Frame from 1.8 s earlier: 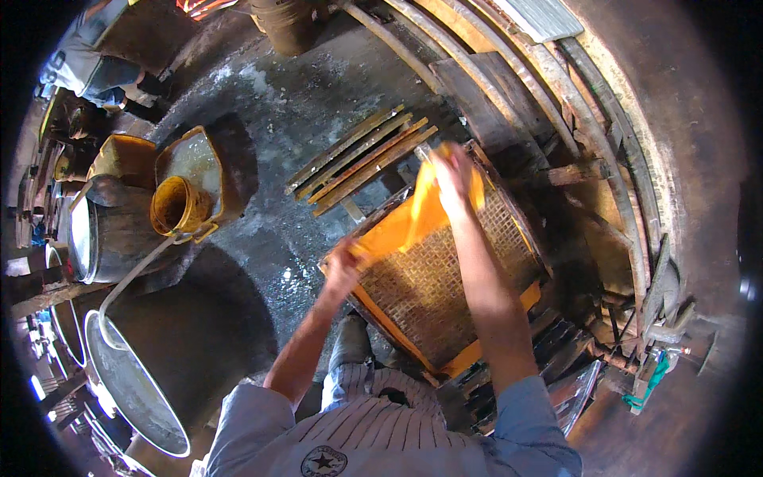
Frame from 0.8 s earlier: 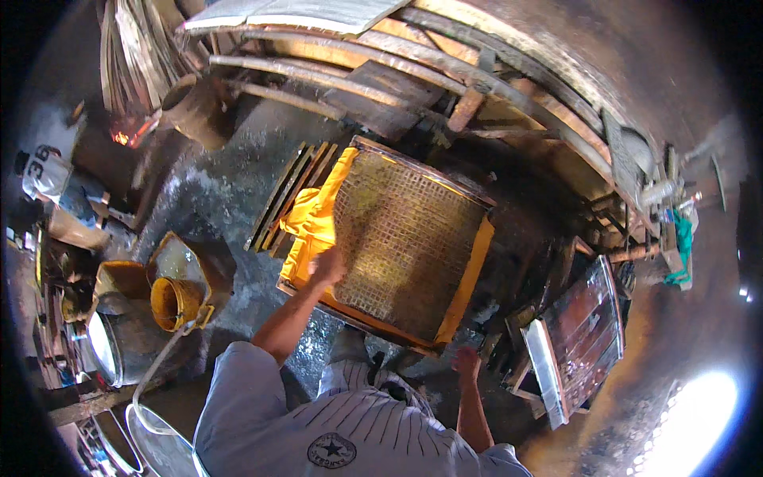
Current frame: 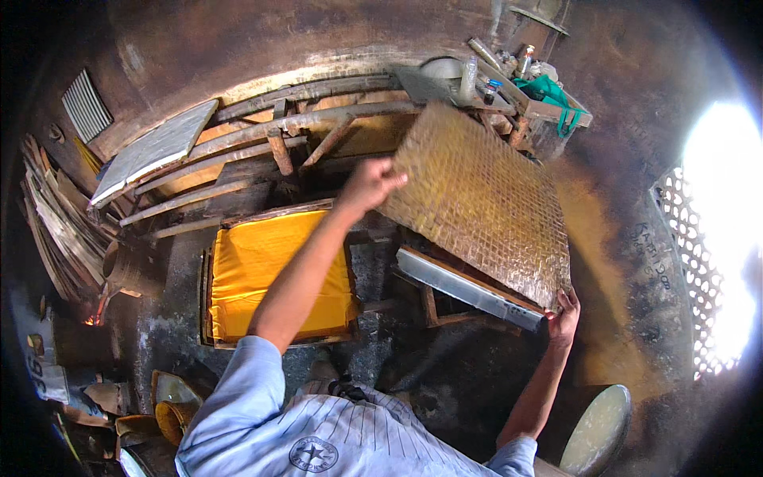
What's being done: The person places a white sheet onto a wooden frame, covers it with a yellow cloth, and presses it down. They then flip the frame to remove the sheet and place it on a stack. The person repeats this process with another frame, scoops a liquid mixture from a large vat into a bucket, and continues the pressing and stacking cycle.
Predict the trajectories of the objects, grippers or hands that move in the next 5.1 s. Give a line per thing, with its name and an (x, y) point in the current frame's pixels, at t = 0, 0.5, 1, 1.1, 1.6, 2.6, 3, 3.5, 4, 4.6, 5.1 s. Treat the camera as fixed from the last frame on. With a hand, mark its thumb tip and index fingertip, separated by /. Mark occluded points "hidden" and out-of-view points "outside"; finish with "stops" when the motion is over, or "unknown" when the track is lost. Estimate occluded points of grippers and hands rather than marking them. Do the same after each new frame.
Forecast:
yellow cloth: (277, 272) (277, 272) (280, 278) (280, 278) (269, 258) (272, 305) (278, 374) (284, 347) (349, 243) (210, 281) (261, 215)
woven bamboo mat: (483, 203) (449, 225) stops
left hand: (403, 183)/(400, 182) (245, 319)/(243, 312) (224, 314)/(221, 297) (221, 305)/(217, 296) (186, 194)/(191, 193) (220, 311)/(218, 305) (219, 407)/(218, 412) (214, 316)/(219, 318) (214, 297)/(219, 301) (193, 297)/(198, 298) (203, 372)/(206, 369)
right hand: (559, 291)/(559, 282) (383, 357)/(383, 357) (353, 301)/(354, 292) (360, 285)/(363, 281) (348, 140)/(348, 139) (345, 288)/(346, 282) (396, 398)/(396, 399) (363, 290)/(362, 289) (398, 240)/(397, 242) (390, 298)/(396, 295) (196, 314)/(198, 312)

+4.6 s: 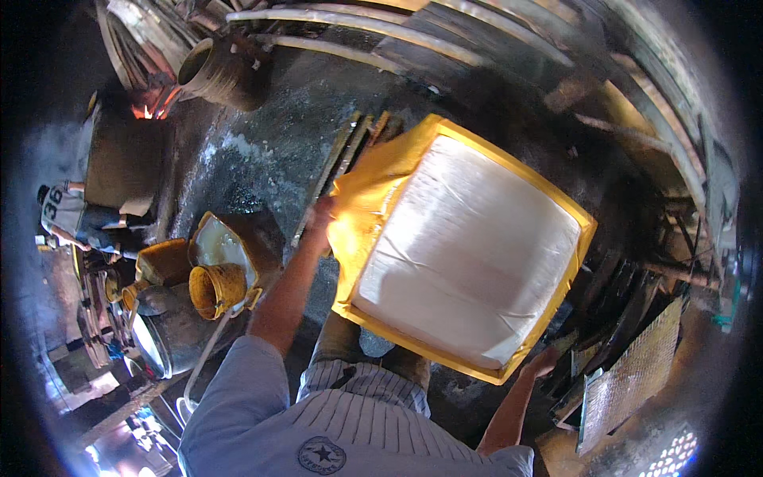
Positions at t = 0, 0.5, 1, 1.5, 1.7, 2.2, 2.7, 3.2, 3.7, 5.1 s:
yellow cloth: (370, 209) (508, 163) (508, 163) (508, 163) (508, 163) (508, 163) (508, 163) (508, 163) (508, 163) (388, 224)
dark wooden board with two battens: (328, 173) (328, 173) (314, 176) (360, 211) (426, 268) (465, 266) (467, 250) (467, 252) (459, 258) (504, 274)
left hand: (319, 203)/(327, 205) (285, 289)/(288, 283) (266, 347)/(271, 347) (277, 261)/(289, 268) (312, 291)/(309, 293) (367, 278)/(353, 275) (417, 257)/(409, 226) (455, 173)/(446, 144) (450, 171)/(443, 148) (365, 277)/(364, 272)
right hand: (541, 340)/(546, 339) (310, 218)/(313, 212) (292, 204)/(304, 205) (410, 238)/(412, 227) (507, 366)/(510, 361) (528, 347)/(524, 353) (515, 299)/(538, 287) (532, 268)/(555, 253) (546, 233)/(563, 219) (408, 144)/(406, 135)

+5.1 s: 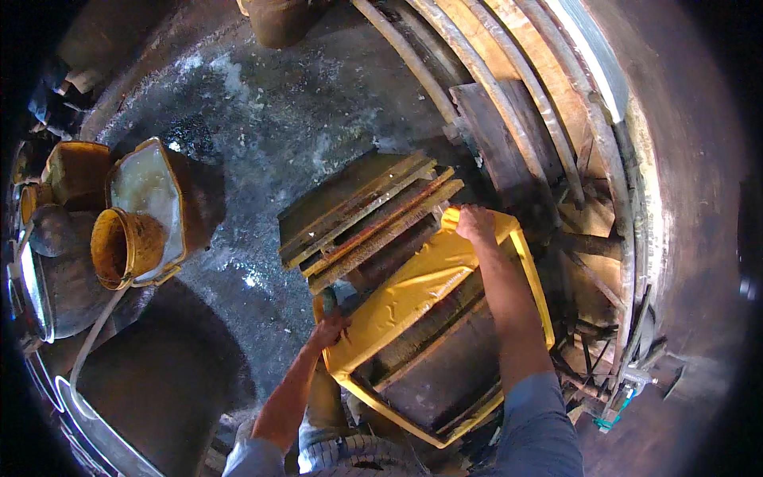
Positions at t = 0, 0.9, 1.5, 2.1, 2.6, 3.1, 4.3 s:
yellow cloth: (411, 290) (454, 329) (440, 320) (463, 356) (466, 378) (538, 412) (330, 360)
dark wooden mould frame with grid bottom: (435, 328) (435, 328) (436, 323) (441, 359) (461, 381) (525, 415) (438, 336)
dark wooden board with two battens: (444, 355) (444, 355) (430, 331) (430, 360) (451, 365) hidden hidden
left hand: (349, 324)/(346, 316) (424, 414)/(420, 403) (403, 298)/(379, 289) (463, 406)/(472, 386) (475, 447)/(494, 427) (501, 447)/(518, 436) (375, 419)/(386, 411)
right hand: (466, 223)/(466, 212) (530, 348)/(534, 348) (439, 419)/(442, 413) (450, 429)/(448, 423) (492, 445)/(488, 438) outside (393, 439)/(395, 435)

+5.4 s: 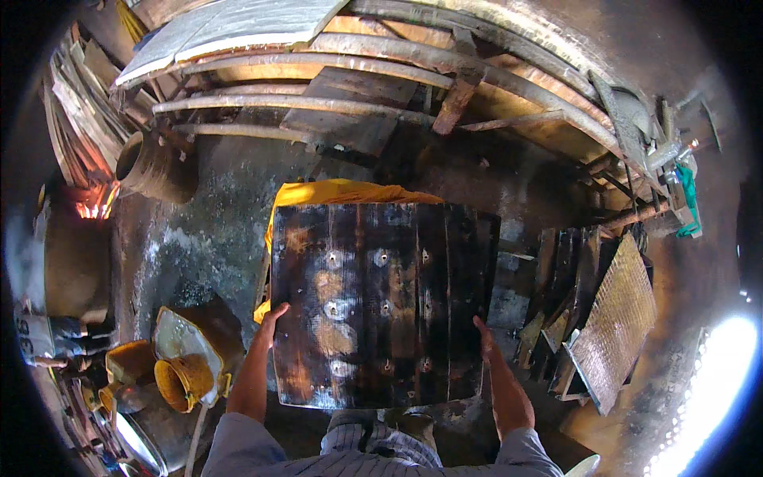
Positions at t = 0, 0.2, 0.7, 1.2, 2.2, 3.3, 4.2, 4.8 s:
yellow cloth: (340, 193) (340, 193) (340, 193) (340, 193) (340, 193) (340, 193) (347, 305) (371, 297)
dark wooden mould frame with grid bottom: (381, 304) (386, 306) (378, 295) (533, 317) (615, 336) (634, 322) stops
left hand: (285, 304)/(287, 307) (292, 305)/(287, 307) (270, 296)/(270, 290) (369, 354)/(377, 339) (563, 403)/(552, 383) (348, 403)/(355, 400) (280, 356)/(285, 354) (366, 405)/(359, 396)
right hand: (476, 318)/(466, 320) (475, 326)/(481, 324) (480, 328)/(475, 313) (605, 469)/(633, 433) (589, 402)/(614, 395) (503, 395)/(501, 390) (293, 249)/(297, 238) (442, 145)/(445, 141)

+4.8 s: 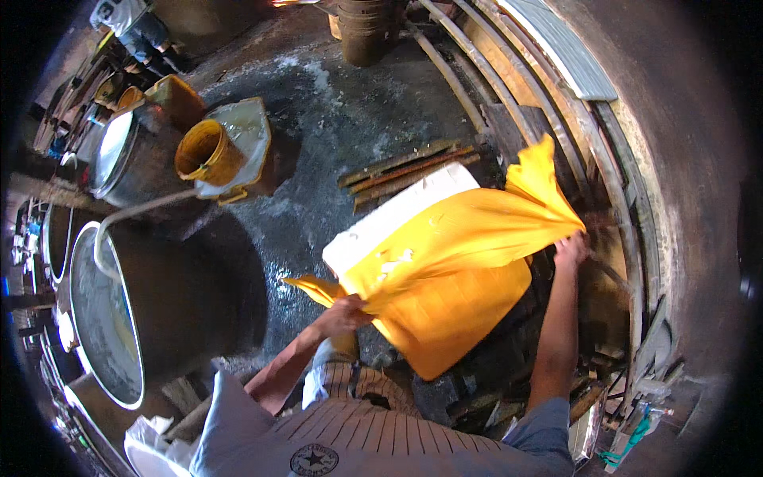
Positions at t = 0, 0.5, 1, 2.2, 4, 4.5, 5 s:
yellow cloth: (447, 262) (525, 411) (496, 356) (484, 312) stops
white tofu slab: (393, 221) (393, 221) (393, 221) (478, 248) outside outside outside
left hand: (376, 323)/(377, 312) outside (426, 375)/(428, 362) (411, 218)/(402, 191) (434, 15)/(431, 13) (426, 20)/(423, 15) (422, 30)/(426, 30)
right hand: (586, 235)/(587, 236) (653, 433)/(655, 435) (506, 379)/(501, 376) (489, 324)/(493, 326) (495, 65)/(504, 76) (497, 68)/(503, 77) (413, 90)/(411, 92)

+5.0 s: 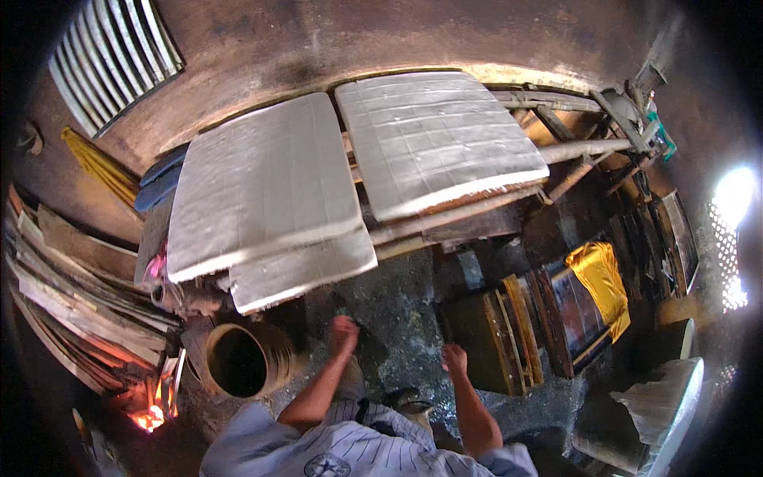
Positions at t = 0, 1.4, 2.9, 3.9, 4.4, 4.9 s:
yellow cloth: (601, 286) (601, 286) (601, 306) (697, 258) (733, 217) hidden
left hand: (355, 327)/(350, 318) (617, 360)/(613, 361) (618, 353)/(613, 360) unknown
right hand: (445, 347)/(444, 348) (642, 357)/(639, 355) (618, 349)/(615, 354) (706, 276)/(701, 268) unknown

